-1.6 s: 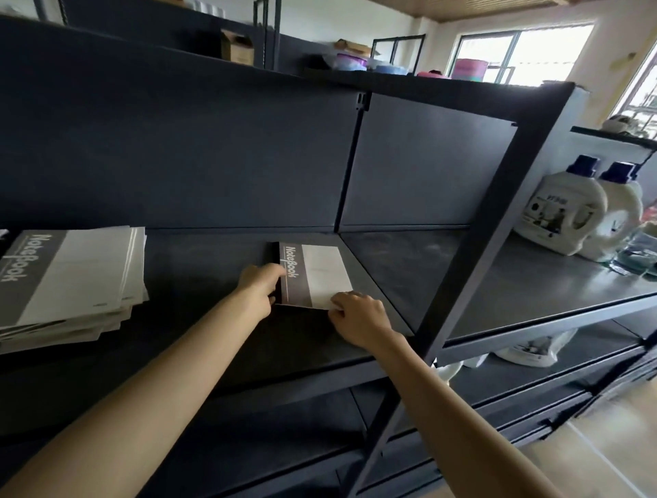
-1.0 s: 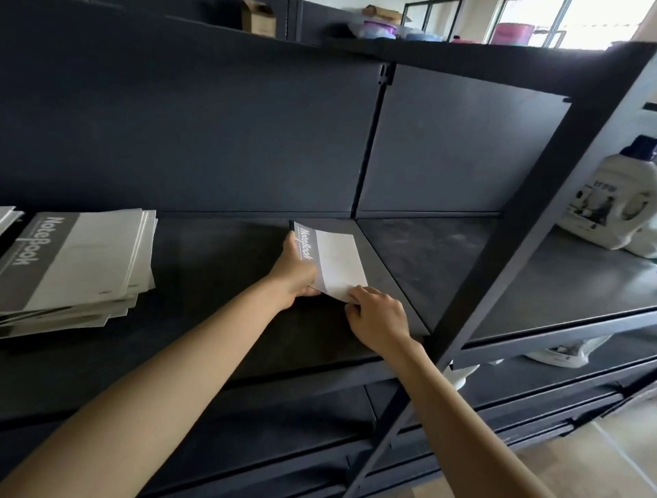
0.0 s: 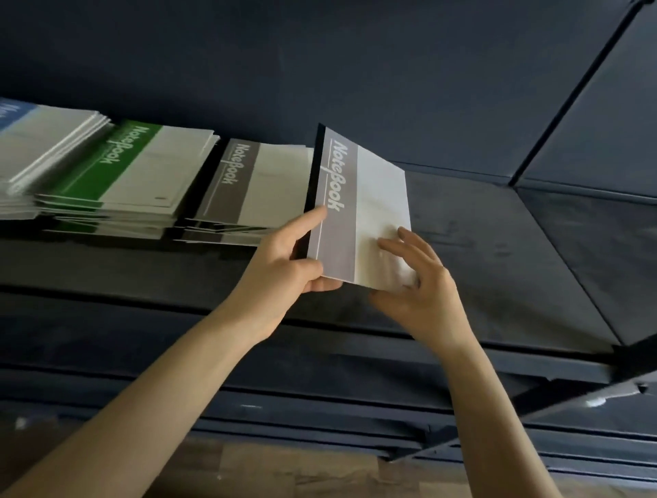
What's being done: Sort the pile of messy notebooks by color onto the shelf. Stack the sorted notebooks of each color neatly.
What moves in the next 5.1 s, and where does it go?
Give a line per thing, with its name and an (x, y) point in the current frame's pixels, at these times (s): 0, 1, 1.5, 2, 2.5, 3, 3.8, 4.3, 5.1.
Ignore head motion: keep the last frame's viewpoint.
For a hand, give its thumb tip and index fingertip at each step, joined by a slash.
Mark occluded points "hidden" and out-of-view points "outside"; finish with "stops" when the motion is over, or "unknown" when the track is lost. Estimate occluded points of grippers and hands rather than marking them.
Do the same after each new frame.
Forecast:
gray and white notebook: (359, 211) (236, 176) (259, 183) hidden hidden hidden hidden hidden hidden
stack of gray notebooks: (251, 190) (251, 190) (251, 190) (270, 193) (268, 192) (266, 184) (311, 227) (312, 208) (332, 190)
left hand: (324, 262)/(333, 201) (214, 240)/(223, 216) (253, 220)/(245, 194) (259, 222)/(244, 197) (255, 216)/(245, 190) (248, 212)/(240, 184) (257, 205)/(254, 197) (288, 207)/(270, 200) (305, 193)/(286, 136)
right hand: (372, 290)/(373, 240) (228, 242)/(252, 213) (280, 207)/(292, 183) (307, 198)/(304, 202) (293, 176)/(297, 193) (287, 168)/(292, 187) (346, 240)/(346, 242) (340, 239)/(342, 226) (352, 197)/(386, 156)

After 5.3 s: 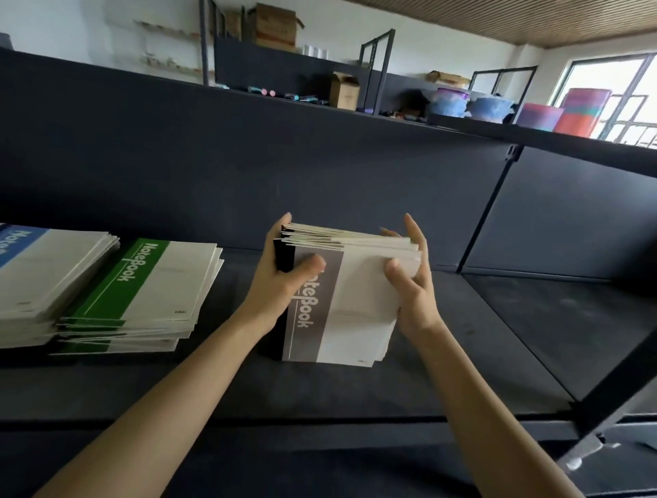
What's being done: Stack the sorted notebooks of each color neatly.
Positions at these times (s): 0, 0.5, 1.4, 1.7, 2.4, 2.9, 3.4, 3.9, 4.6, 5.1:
stack of gray notebooks: (343, 298) (342, 293) (342, 289) (344, 286) (340, 291) (339, 293) (342, 293) (376, 307) (395, 333) (398, 340)
left hand: (318, 260)/(298, 216) (306, 202)/(316, 187) (283, 198)/(299, 188) (306, 250)/(314, 236) (314, 301)/(303, 278) (295, 338)/(292, 296) (303, 340)/(299, 295) (336, 320)/(330, 321) (358, 336)/(348, 347) (361, 342)/(353, 350)
right hand: (379, 260)/(394, 216) (392, 223)/(376, 218) (408, 210)/(390, 200) (385, 253)/(376, 235) (367, 315)/(365, 278) (369, 332)/(369, 300) (372, 329)/(370, 303) (410, 315)/(410, 315) (424, 336)/(425, 341) (425, 341)/(427, 346)

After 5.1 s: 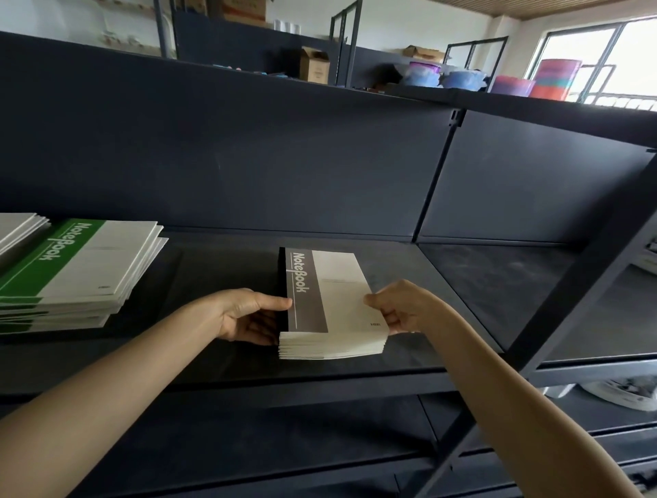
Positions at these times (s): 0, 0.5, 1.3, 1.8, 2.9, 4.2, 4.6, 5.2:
stack of green notebooks: (77, 269) (77, 269) (77, 269) (77, 269) (93, 268) (90, 263) (88, 264) (101, 264)
left hand: (295, 307)/(290, 316) (295, 310)/(287, 321) (272, 275)/(280, 280) (274, 280)/(286, 278) (51, 271)/(57, 256) (46, 264)/(64, 261) (43, 265)/(62, 260) (27, 244)/(56, 255)
right hand: (363, 304)/(364, 309) (369, 308)/(368, 312) (367, 289)/(355, 295) (365, 285)/(349, 291) (115, 267)/(122, 272) (94, 261)/(112, 263) (93, 258)/(103, 263) (106, 262)/(121, 265)

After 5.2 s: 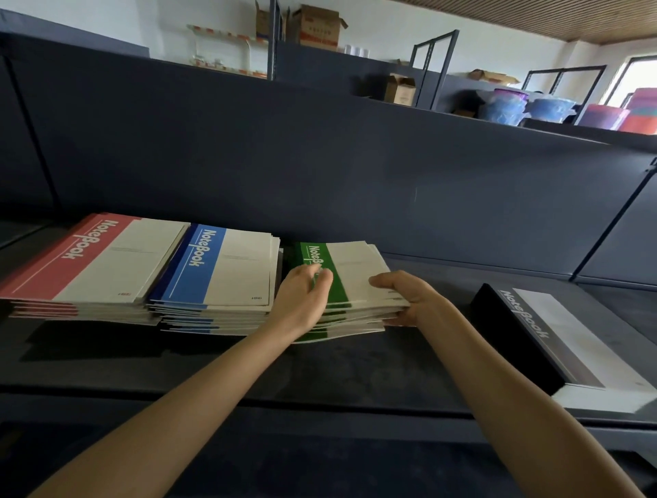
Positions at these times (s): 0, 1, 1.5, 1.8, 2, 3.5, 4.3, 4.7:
stack of green notebooks: (344, 285) (403, 254) (414, 269) (410, 274) (409, 274) stops
left hand: (328, 268)/(329, 278) (373, 285)/(348, 242) (383, 275)/(370, 238) (400, 258)/(363, 218) (397, 249)/(373, 212) (381, 218)/(355, 204) (366, 290)/(355, 257) (366, 290)/(357, 263)
right hand: (364, 286)/(370, 290) (410, 310)/(421, 276) (419, 289)/(420, 268) (439, 257)/(442, 231) (436, 239)/(452, 209) (457, 225)/(453, 214) (424, 296)/(418, 283) (426, 302)/(415, 285)

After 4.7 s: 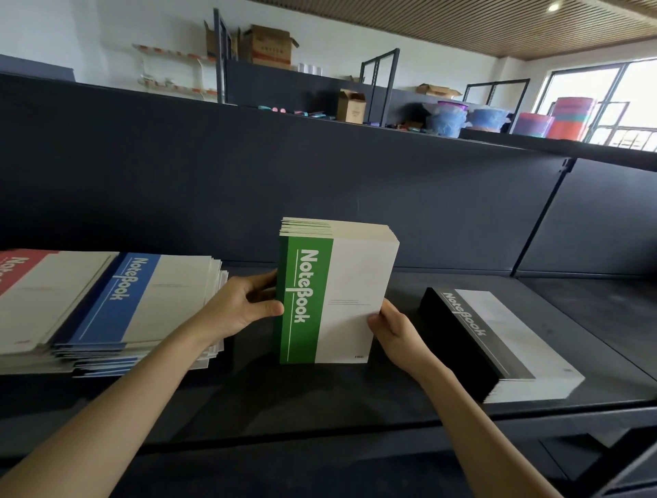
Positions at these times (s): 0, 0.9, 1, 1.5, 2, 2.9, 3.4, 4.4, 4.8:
stack of green notebooks: (333, 293) (332, 293) (332, 292) (340, 281) (371, 324) (377, 338) stops
left hand: (293, 310)/(293, 280) (289, 301)/(301, 277) (287, 302)/(295, 279) (292, 288)/(301, 266) (326, 310)/(320, 318) (335, 320)/(330, 330) (326, 314)/(319, 326) (236, 338)/(238, 326) (86, 317)/(98, 300)
right hand: (368, 312)/(355, 296) (364, 314)/(355, 290) (364, 317)/(356, 289) (379, 306)/(364, 277) (405, 323)/(397, 325) (410, 335)/(407, 340) (416, 330)/(416, 335) (273, 341)/(267, 318) (194, 332)/(204, 329)

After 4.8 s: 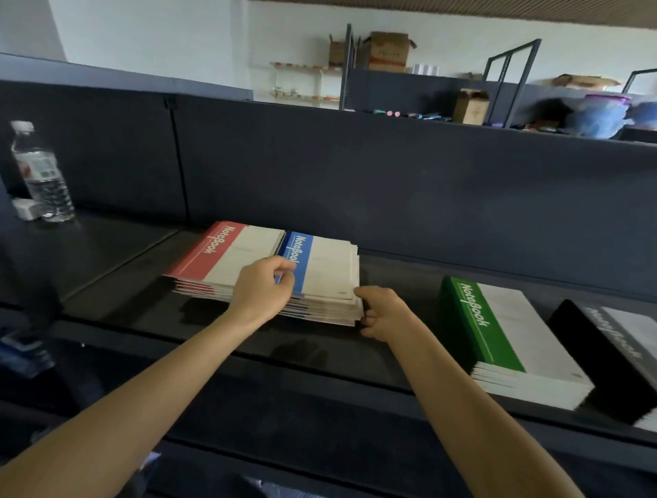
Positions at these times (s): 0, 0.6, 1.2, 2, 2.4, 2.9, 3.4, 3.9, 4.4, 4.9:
stack of blue notebooks: (318, 275) (313, 274) (315, 269) (366, 314) (364, 317) (379, 247) (358, 274) stops
left hand: (290, 270)/(294, 260) (291, 296)/(294, 281) (294, 288)/(297, 280) (335, 279)/(327, 295) (346, 299)/(338, 311) (344, 263)/(333, 217) (342, 245)/(334, 229) (347, 227)/(331, 191) (347, 222)/(335, 188) (331, 186)/(347, 191)
right hand: (350, 296)/(352, 297) (334, 280)/(345, 293) (333, 272)/(346, 280) (392, 322)/(395, 329) (390, 327)/(391, 333) (376, 314)/(400, 277) (365, 279)/(393, 261) (376, 244)/(420, 207) (382, 233)/(411, 206) (415, 204)/(410, 199)

